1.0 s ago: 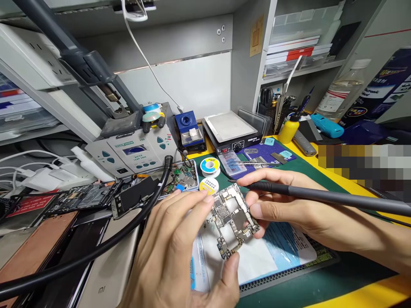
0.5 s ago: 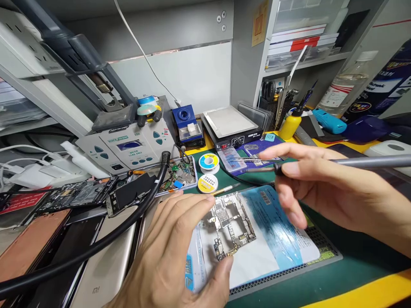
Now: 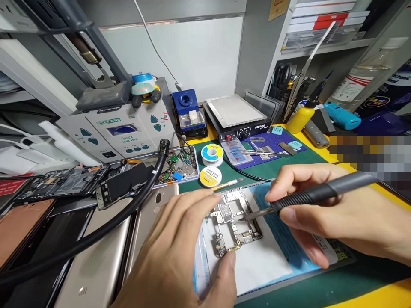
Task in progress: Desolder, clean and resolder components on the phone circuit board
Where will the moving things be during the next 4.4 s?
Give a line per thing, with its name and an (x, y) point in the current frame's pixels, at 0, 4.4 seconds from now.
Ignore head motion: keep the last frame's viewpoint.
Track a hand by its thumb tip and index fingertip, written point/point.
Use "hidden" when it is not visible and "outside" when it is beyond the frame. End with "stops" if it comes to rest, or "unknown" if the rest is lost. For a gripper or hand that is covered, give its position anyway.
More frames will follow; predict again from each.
soldering iron: (315, 195) (317, 180)
right hand: (267, 212)/(272, 209) (274, 200)/(275, 190)

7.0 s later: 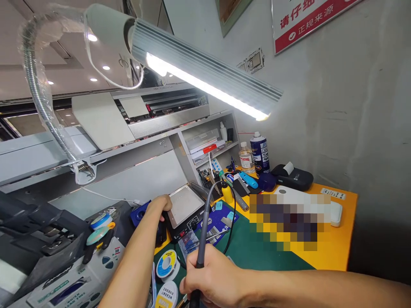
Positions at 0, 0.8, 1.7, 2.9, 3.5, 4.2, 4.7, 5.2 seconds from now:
left hand: (179, 198)/(174, 194) (177, 204)/(173, 201) (176, 202)/(172, 197) (155, 233)/(152, 224) (153, 244)/(151, 233) (156, 238)/(153, 228) unknown
right hand: (172, 291)/(192, 286) (175, 300)/(194, 288) (176, 302)/(192, 291) (168, 289)/(172, 295) (168, 290)/(173, 295) (169, 291)/(174, 297) (170, 290)/(174, 294) (170, 291)/(174, 293)

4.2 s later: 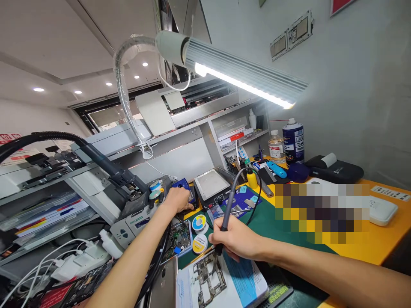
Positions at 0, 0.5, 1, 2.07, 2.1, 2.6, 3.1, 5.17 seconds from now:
right hand: (202, 236)/(205, 242) (203, 236)/(205, 240) (203, 237)/(205, 240) (205, 235)/(208, 239) (205, 235)/(208, 239) (204, 237)/(207, 240) (203, 239)/(205, 240) (205, 221)/(217, 238)

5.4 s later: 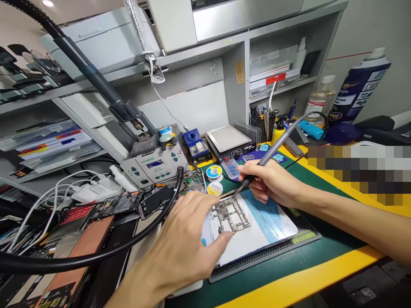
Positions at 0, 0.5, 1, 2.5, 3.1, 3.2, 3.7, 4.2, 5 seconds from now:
soldering iron: (259, 167) (262, 163) (256, 167) (251, 179) (256, 184) (256, 184) (256, 185) (256, 184) (261, 180)
left hand: (222, 228)/(222, 205) (222, 219)/(223, 194) (218, 236)/(220, 211) (212, 236)/(217, 208) stops
right hand: (232, 161)/(243, 178) (239, 159)/(245, 169) (235, 185)/(248, 185) (233, 206)/(240, 202) (238, 206)/(241, 202) (237, 206)/(240, 203) (238, 209)/(239, 204) (240, 209)/(239, 204) (239, 193)/(243, 187)

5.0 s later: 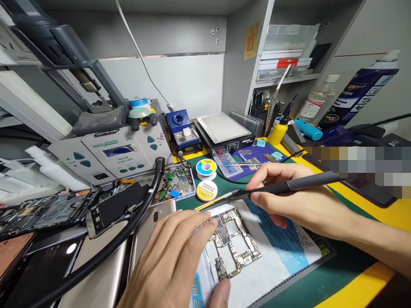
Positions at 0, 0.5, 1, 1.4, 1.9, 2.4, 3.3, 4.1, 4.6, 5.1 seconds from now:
phone circuit board: (234, 241) (234, 241) (234, 241) (235, 245) (231, 248) (285, 234) (274, 230) stops
soldering iron: (283, 187) (283, 180) (297, 166) (290, 163) (289, 153) (291, 146) (289, 147) (292, 139) stops
white cleaning cloth: (254, 272) (254, 272) (254, 272) (254, 272) (254, 272) (252, 281) (248, 307) (195, 138) hidden hidden
right hand: (249, 202)/(253, 194) (249, 192)/(257, 189) (252, 174)/(257, 176) (242, 163)/(241, 167) (246, 151)/(241, 155) (253, 139)/(245, 140) (251, 140)/(245, 140) (261, 126)/(254, 128) stops

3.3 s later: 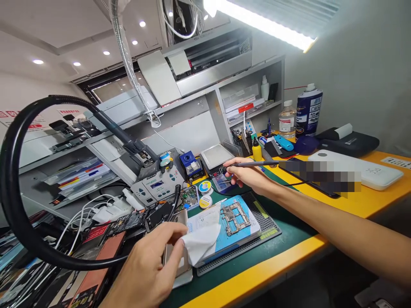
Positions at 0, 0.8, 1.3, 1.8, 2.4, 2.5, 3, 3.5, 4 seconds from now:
phone circuit board: (235, 217) (235, 217) (235, 217) (235, 217) (235, 217) (235, 217) (235, 217) (232, 215) (213, 221)
white cleaning cloth: (202, 239) (195, 169) hidden hidden hidden hidden hidden hidden hidden
left hand: (182, 237)/(187, 234) (200, 173)/(197, 169) (205, 182)/(203, 178) (208, 182)/(205, 177) (211, 183)/(207, 180) (212, 184)/(208, 180) (230, 215)/(223, 202) (239, 224)/(231, 204) (211, 234)/(210, 204)
right hand: (221, 165)/(222, 165) (227, 156)/(227, 156) (226, 157)/(226, 157) (226, 157)/(226, 158) (226, 157)/(226, 158) (225, 157)/(226, 158) (225, 158)/(226, 159) stops

